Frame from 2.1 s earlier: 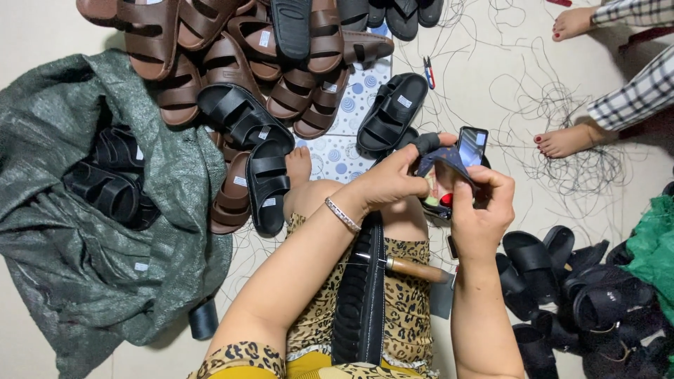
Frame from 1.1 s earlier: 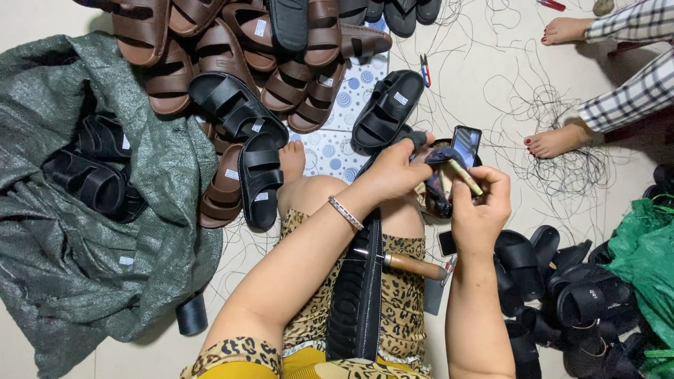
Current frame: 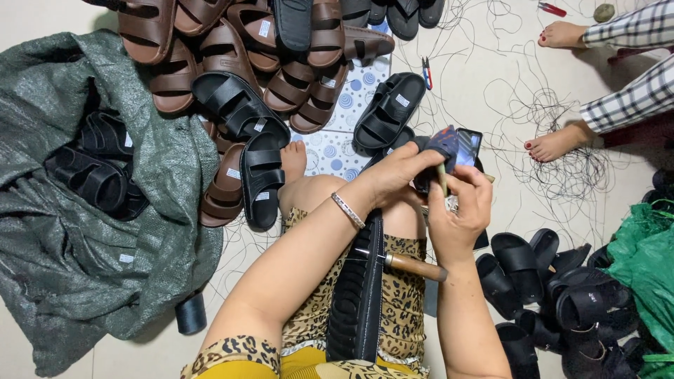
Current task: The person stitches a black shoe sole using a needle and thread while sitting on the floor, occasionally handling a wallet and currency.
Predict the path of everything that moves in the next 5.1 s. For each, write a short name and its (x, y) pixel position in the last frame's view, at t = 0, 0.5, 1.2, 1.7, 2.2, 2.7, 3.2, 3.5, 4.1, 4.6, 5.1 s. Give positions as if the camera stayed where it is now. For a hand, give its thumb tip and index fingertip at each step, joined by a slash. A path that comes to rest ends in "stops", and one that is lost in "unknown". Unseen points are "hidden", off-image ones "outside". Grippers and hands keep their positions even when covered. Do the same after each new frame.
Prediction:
dark blue patterned wallet pouch: (438, 156) (435, 157) (434, 163) (433, 164) (430, 162) (426, 165) (428, 170) (428, 171) (429, 173) (424, 176) (423, 175)
folded pale green banknotes: (442, 179) (427, 181) (437, 172) (440, 180) (441, 167) (436, 177) (441, 189) (436, 190) (443, 190) (436, 184) (424, 186)
left hand: (444, 156)/(438, 156) (432, 160)/(428, 153) (432, 169)/(427, 160) (447, 176)/(434, 158) (435, 169)/(425, 157) (429, 174)/(424, 162) (442, 172)/(427, 160) (431, 177)/(427, 162) (441, 179)/(434, 157) (425, 177)/(426, 164) (432, 173)/(430, 155)
right hand: (438, 178)/(444, 176) (432, 177)/(455, 164) (459, 163)/(462, 156) (457, 171)/(473, 162) (436, 179)/(448, 155) (447, 176)/(454, 164) (448, 181)/(457, 175) (445, 187)/(453, 181) (451, 184)/(462, 179) stops

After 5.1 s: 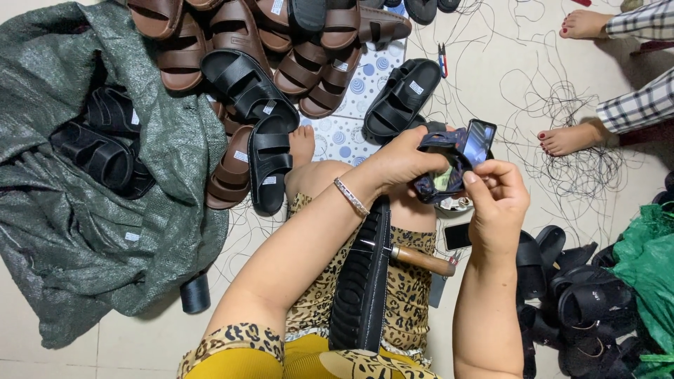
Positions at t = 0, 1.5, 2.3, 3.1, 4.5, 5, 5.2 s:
dark blue patterned wallet pouch: (441, 165) (435, 145) (431, 154) (426, 155) (424, 162) stops
folded wad of brownish banknotes: hidden hidden (439, 165) (434, 165) (455, 168) (454, 164) (445, 166)
left hand: (453, 164)/(450, 145) (442, 145)/(423, 146) (433, 135)/(424, 131) (432, 132)/(429, 123) (432, 138)/(430, 136) (430, 137)/(430, 129) (423, 136)/(432, 124)
right hand: (468, 173)/(480, 169) (424, 164)/(433, 147) (439, 171)/(440, 160) (436, 177)/(440, 169) (457, 177)/(454, 171) (455, 177)/(457, 167) (442, 178)/(443, 164)

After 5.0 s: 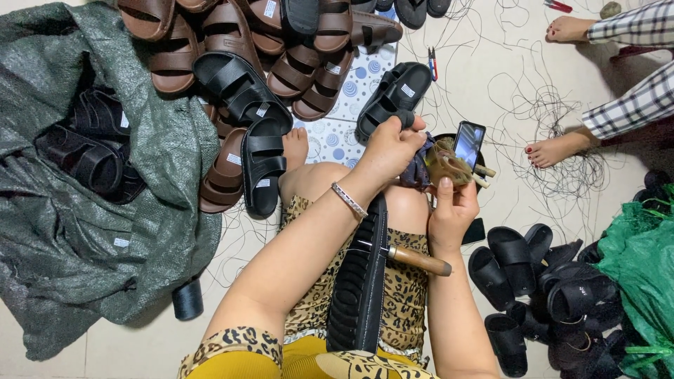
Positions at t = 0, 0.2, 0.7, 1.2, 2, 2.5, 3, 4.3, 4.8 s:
dark blue patterned wallet pouch: (418, 163) (416, 162) (425, 161) (437, 140) (421, 141) (413, 139) (432, 134) (402, 122) (427, 117)
folded wad of brownish banknotes: (448, 164) (439, 166) (431, 165) hidden hidden hidden hidden hidden hidden
bunch of green and pink banknotes: hidden hidden hidden (446, 163) (446, 163) (446, 163) (432, 158) (466, 200) (429, 173)
left hand: (424, 139)/(424, 130) (417, 138)/(425, 126) (418, 143)/(418, 147) (452, 170)/(462, 164) (427, 146)/(436, 106) (420, 118)/(417, 103) (437, 117)/(434, 101) (421, 115)/(370, 105) (428, 142)/(409, 90)
right hand: (449, 177)/(450, 167) (437, 178)/(438, 165) (438, 176)/(430, 152) (423, 174)/(427, 167) (429, 187)/(445, 170) (453, 176)/(449, 169) (431, 164)/(429, 173) (479, 236)/(466, 178) (448, 172)/(467, 152)

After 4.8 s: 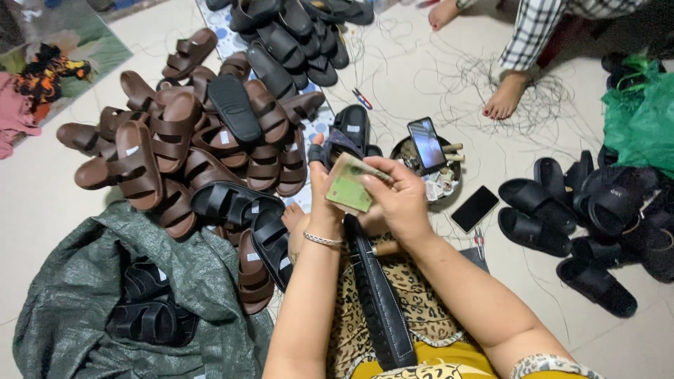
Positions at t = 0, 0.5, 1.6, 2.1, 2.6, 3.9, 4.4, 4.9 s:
dark blue patterned wallet pouch: (342, 147) (342, 155) (354, 148) (334, 155) (355, 150) (376, 177) (377, 205) (380, 218)
bunch of green and pink banknotes: (354, 184) (350, 171) (368, 163) (354, 158) hidden hidden hidden hidden
left hand: (352, 163)/(321, 138) (346, 171)/(325, 133) (348, 159)/(340, 130) (351, 155)/(343, 148) (358, 174)/(344, 132) (367, 161)/(370, 165) (379, 176)/(378, 180) (384, 192)/(382, 195)
right hand: (366, 176)/(371, 155) (360, 172)/(354, 168) (378, 152)/(370, 134) (365, 160)/(359, 140) (363, 158)/(364, 134) (383, 176)/(380, 152) (378, 169)/(370, 152) (382, 180)/(385, 186)

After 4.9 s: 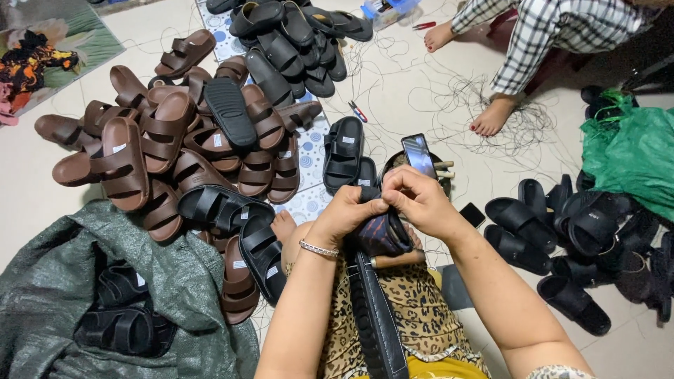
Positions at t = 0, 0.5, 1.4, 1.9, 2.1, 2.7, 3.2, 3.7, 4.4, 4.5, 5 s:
dark blue patterned wallet pouch: (379, 230) (378, 226) (378, 196) (397, 168) (403, 171) (398, 179) stops
left hand: (383, 204)/(380, 207) (380, 200)/(380, 205) (351, 165)/(363, 179) (373, 175)/(360, 157) (374, 178)/(367, 163) (391, 171)/(380, 168) (396, 175)/(384, 169) (401, 174)/(388, 170) (398, 182)/(385, 173) (397, 185)/(383, 174) (393, 197)/(375, 197)
right hand: (384, 192)/(386, 198) (387, 210)/(390, 209) (417, 209)/(408, 216) (409, 167)/(411, 174) (410, 170)/(413, 174) (399, 197)/(386, 184) (399, 201)/(390, 195) (400, 202)/(390, 194) (441, 187)/(442, 179) (440, 191)/(440, 184) (413, 198)/(428, 180)

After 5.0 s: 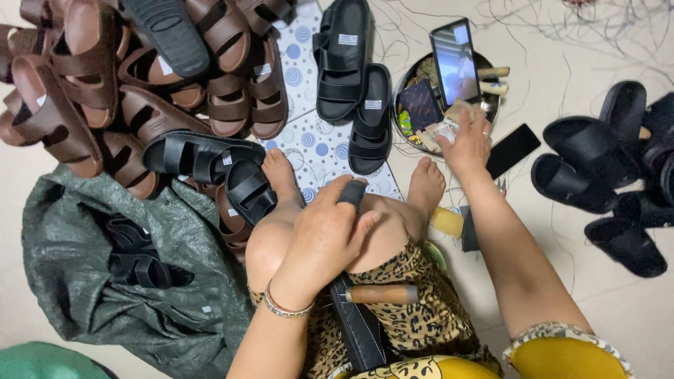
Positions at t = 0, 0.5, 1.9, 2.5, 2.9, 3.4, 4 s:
crumpled white paper: hidden (468, 126) (455, 141) stops
left hand: (381, 211)/(357, 201) (372, 214)/(352, 213) (373, 216)/(359, 196) (383, 214)/(365, 195) (384, 216)/(367, 194) (379, 205)/(363, 184) (378, 218)/(352, 224)
right hand: (437, 138)/(462, 109) (467, 132)/(468, 130) (458, 139)/(461, 130) (503, 120)/(503, 114) outside outside (448, 226)/(443, 215)

